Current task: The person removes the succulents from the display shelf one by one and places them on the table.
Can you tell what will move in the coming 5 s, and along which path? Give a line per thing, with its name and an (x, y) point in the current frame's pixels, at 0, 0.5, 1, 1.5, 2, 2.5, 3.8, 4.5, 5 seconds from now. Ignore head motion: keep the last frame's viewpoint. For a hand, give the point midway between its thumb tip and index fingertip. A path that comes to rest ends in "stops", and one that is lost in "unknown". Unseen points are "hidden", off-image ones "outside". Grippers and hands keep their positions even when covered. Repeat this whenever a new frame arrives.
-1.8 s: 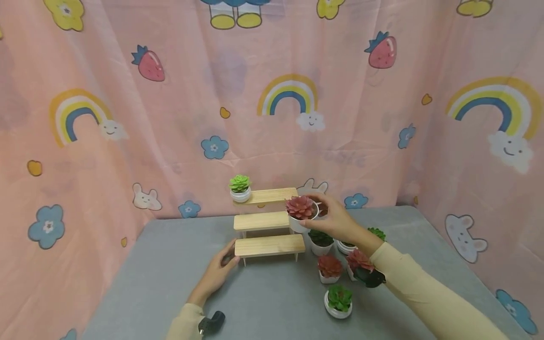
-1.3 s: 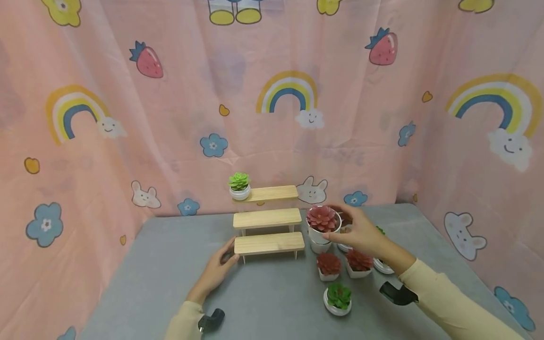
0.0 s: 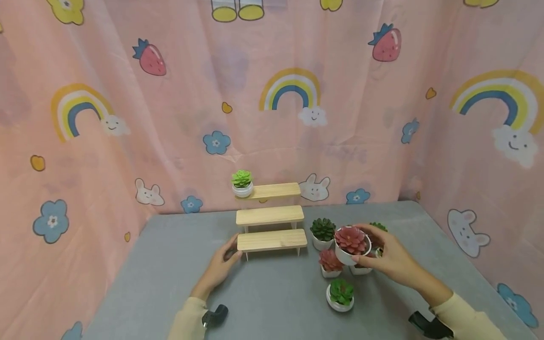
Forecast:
red succulent in round white pot: (351, 246) (363, 253) (375, 268) (378, 282) (377, 287) stops
right hand: (359, 238) (370, 247) (382, 260) (384, 274) (383, 280) (380, 281) (387, 267) (366, 240) (347, 226)

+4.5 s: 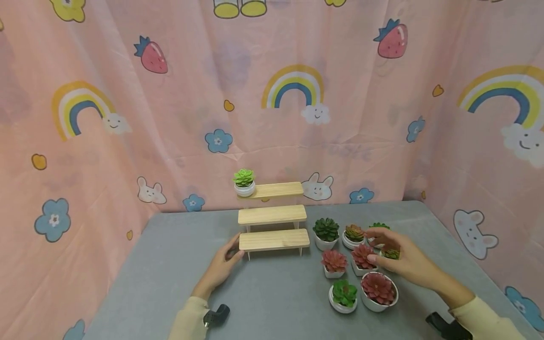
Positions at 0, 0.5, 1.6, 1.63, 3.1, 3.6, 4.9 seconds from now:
light green succulent in white pot: (245, 182) (245, 182) (245, 182) (245, 182) (245, 181) (246, 182) (293, 182)
right hand: (370, 241) (350, 227) (295, 201) (294, 200) (253, 184) (252, 186) (300, 188)

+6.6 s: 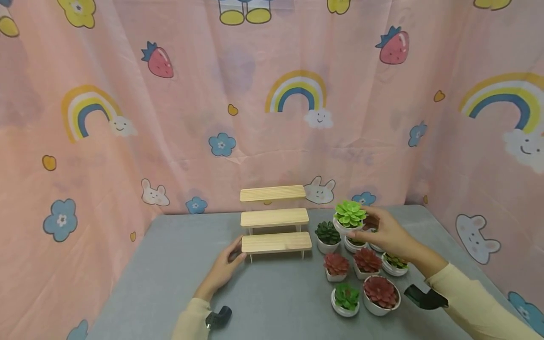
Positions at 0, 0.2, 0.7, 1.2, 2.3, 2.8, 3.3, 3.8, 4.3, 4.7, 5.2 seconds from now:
light green succulent in white pot: (349, 217) (356, 224) (382, 242) (404, 262) (418, 291) stops
right hand: (358, 217) (365, 223) (390, 243) (415, 262) (426, 290) (426, 290) (426, 291) (426, 285) (437, 262) (438, 249) (413, 235)

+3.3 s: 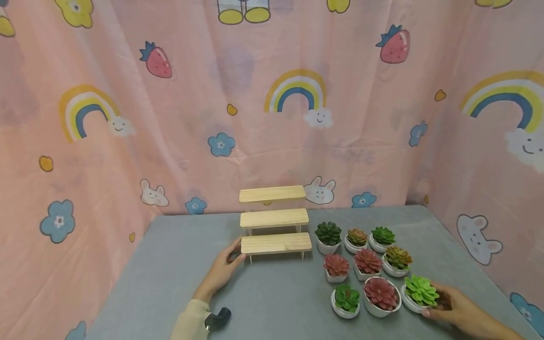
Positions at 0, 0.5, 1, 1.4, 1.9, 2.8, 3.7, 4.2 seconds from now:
right hand: (427, 292) (428, 286) (438, 263) (440, 250) (414, 236) (366, 218) (332, 213) (325, 212)

